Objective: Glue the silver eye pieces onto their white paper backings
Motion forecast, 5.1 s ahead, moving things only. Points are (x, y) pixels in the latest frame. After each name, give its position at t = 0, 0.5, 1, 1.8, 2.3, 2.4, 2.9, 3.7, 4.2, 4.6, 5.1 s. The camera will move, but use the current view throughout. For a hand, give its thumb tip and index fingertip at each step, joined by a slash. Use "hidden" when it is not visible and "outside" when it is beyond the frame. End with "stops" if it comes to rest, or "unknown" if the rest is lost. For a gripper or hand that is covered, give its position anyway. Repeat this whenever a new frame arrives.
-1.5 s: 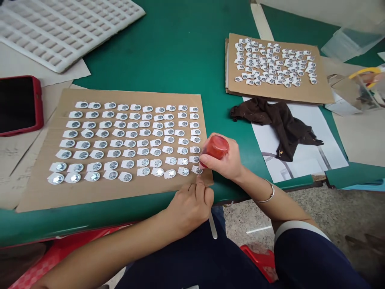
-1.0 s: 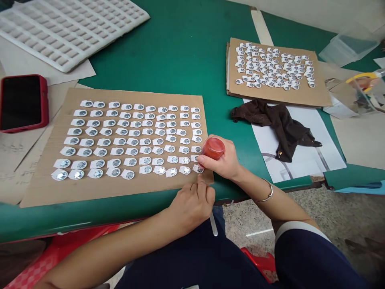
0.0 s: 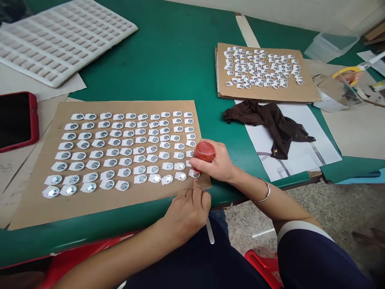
red glue squeeze bottle: (203, 153) (204, 152) (204, 153) (205, 150) (206, 151) (206, 151) (207, 151) (207, 153) (244, 180) (229, 188) (227, 188)
metal tweezers: (206, 217) (206, 216) (206, 215) (205, 215) (204, 215) (204, 214) (202, 214) (184, 183) (179, 170) stops
left hand: (200, 194)/(203, 197) (199, 194)/(202, 198) (200, 194)/(203, 197) (198, 195)/(202, 199) (199, 194)/(202, 199) (199, 194)/(202, 199) (199, 194)/(200, 200) (192, 181)/(191, 187) (193, 175)/(191, 178) stops
right hand: (188, 163)/(197, 159) (189, 163)/(197, 158) (190, 162)/(197, 157) (190, 160)/(198, 156) (190, 161)/(199, 155) (191, 161)/(199, 155) (192, 162)/(200, 155) (192, 167)/(201, 159) (228, 181)/(238, 167) (217, 189)/(226, 177) (213, 190)/(223, 177)

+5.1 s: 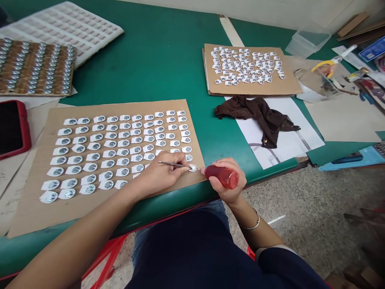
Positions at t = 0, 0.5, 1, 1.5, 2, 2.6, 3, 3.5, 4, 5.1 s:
red glue squeeze bottle: (221, 176) (220, 179) (220, 180) (221, 179) (221, 177) (220, 177) (218, 177) (231, 170) (242, 106) (213, 125)
metal tweezers: (173, 164) (174, 164) (173, 165) (173, 164) (173, 164) (174, 164) (173, 161) (172, 161) (161, 164) (174, 173)
left hand: (187, 166)/(188, 169) (187, 167)/(188, 169) (187, 167)/(187, 169) (187, 168)/(187, 169) (188, 168)/(187, 169) (189, 168)/(187, 169) (190, 166)/(185, 169) (189, 166)/(185, 168) (183, 159)/(180, 158) (181, 167)/(185, 167)
right hand: (209, 179)/(217, 166) (206, 183)/(215, 169) (207, 183)/(215, 170) (207, 183)/(216, 170) (208, 181)/(215, 169) (208, 179)/(215, 168) (206, 181)/(212, 169) (228, 171)/(230, 162) (254, 95)/(238, 98) (208, 121)/(208, 122)

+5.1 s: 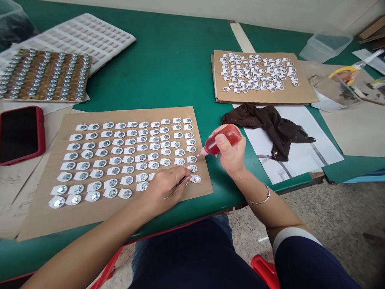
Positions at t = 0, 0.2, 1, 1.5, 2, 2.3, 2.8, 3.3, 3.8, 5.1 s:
red glue squeeze bottle: (221, 140) (219, 141) (203, 150) (202, 150) (201, 150) (202, 150) (202, 149) (204, 148) (206, 147) (226, 175)
metal tweezers: (178, 185) (179, 189) (194, 206) (194, 206) (193, 206) (193, 206) (193, 205) (193, 205) (193, 204) (178, 177)
left hand: (186, 179)/(190, 179) (186, 180)/(190, 181) (193, 190)/(195, 189) (192, 188)/(195, 189) (192, 188)/(195, 190) (192, 189)/(195, 190) (190, 189)/(194, 189) (190, 188)/(195, 188) (190, 188)/(195, 188) (189, 174)/(185, 180)
right hand: (216, 136)/(216, 135) (211, 138)/(214, 136) (187, 158)/(196, 152) (186, 159)/(195, 153) (185, 158)/(196, 152) (186, 158)/(196, 151) (186, 156)/(196, 151) (188, 155)/(197, 150) (189, 154)/(199, 149) (214, 175)/(222, 165)

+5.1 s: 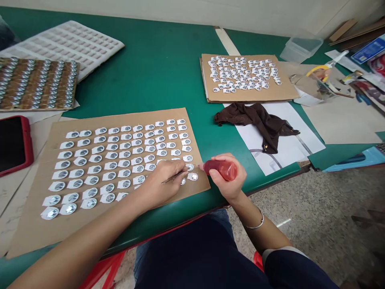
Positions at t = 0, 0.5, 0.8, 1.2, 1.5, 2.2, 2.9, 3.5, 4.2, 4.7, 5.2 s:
red glue squeeze bottle: (220, 169) (216, 168) (215, 168) (215, 171) (214, 173) (214, 173) (214, 173) (214, 174) (211, 174) stops
metal tweezers: (175, 176) (173, 177) (174, 177) (174, 177) (174, 176) (174, 176) (174, 176) (172, 172) (171, 169) (168, 167) (168, 166)
left hand: (186, 172)/(182, 178) (186, 173)/(182, 179) (185, 173)/(183, 179) (185, 172)/(182, 178) (184, 172)/(181, 179) (184, 172)/(181, 178) (184, 172)/(181, 178) (185, 170)/(182, 175) (183, 169)/(182, 173) stops
right hand: (210, 170)/(216, 160) (205, 171)/(212, 161) (204, 171)/(211, 160) (203, 174)/(210, 164) (203, 175)/(210, 164) (203, 175)/(210, 165) (204, 176)/(210, 165) (204, 176)/(209, 166) (201, 177)/(206, 166) stops

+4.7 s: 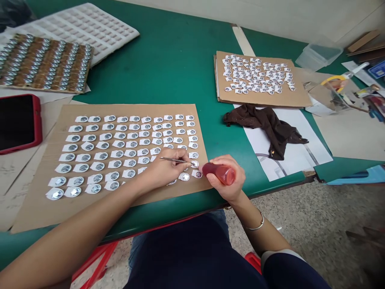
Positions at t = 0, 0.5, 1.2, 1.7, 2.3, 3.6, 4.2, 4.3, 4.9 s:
red glue squeeze bottle: (219, 173) (218, 172) (247, 100) (229, 118) (216, 126) (204, 136) (205, 135) stops
metal tweezers: (176, 161) (176, 160) (178, 150) (177, 164) (186, 176) (194, 184) stops
left hand: (190, 164)/(188, 166) (190, 164)/(188, 166) (194, 150)/(191, 152) (191, 159)/(192, 159) (187, 167)/(191, 169) (192, 172)/(196, 173) (191, 171)/(195, 174) stops
right hand: (207, 175)/(215, 164) (206, 176)/(215, 164) (251, 95)/(239, 100) (232, 107)/(226, 114) (206, 126)/(210, 125) (189, 140)/(197, 136) (190, 140)/(198, 135) stops

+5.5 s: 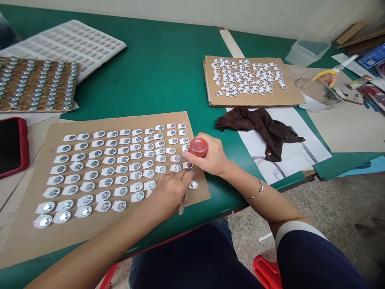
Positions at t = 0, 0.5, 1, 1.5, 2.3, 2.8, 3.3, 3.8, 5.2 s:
red glue squeeze bottle: (198, 148) (215, 163) (217, 168) (215, 169) (215, 172) (215, 172) (215, 173) (215, 173) (211, 174)
metal tweezers: (185, 193) (172, 171) stops
left hand: (181, 182)/(186, 186) (187, 168)/(183, 173) stops
right hand: (183, 156)/(191, 148) (204, 166)/(210, 156) (206, 170)/(212, 161) (203, 170)/(210, 161) (203, 174)/(211, 165) (203, 174)/(210, 164) (203, 175)/(211, 165) (203, 175)/(210, 166) (200, 176)/(206, 166)

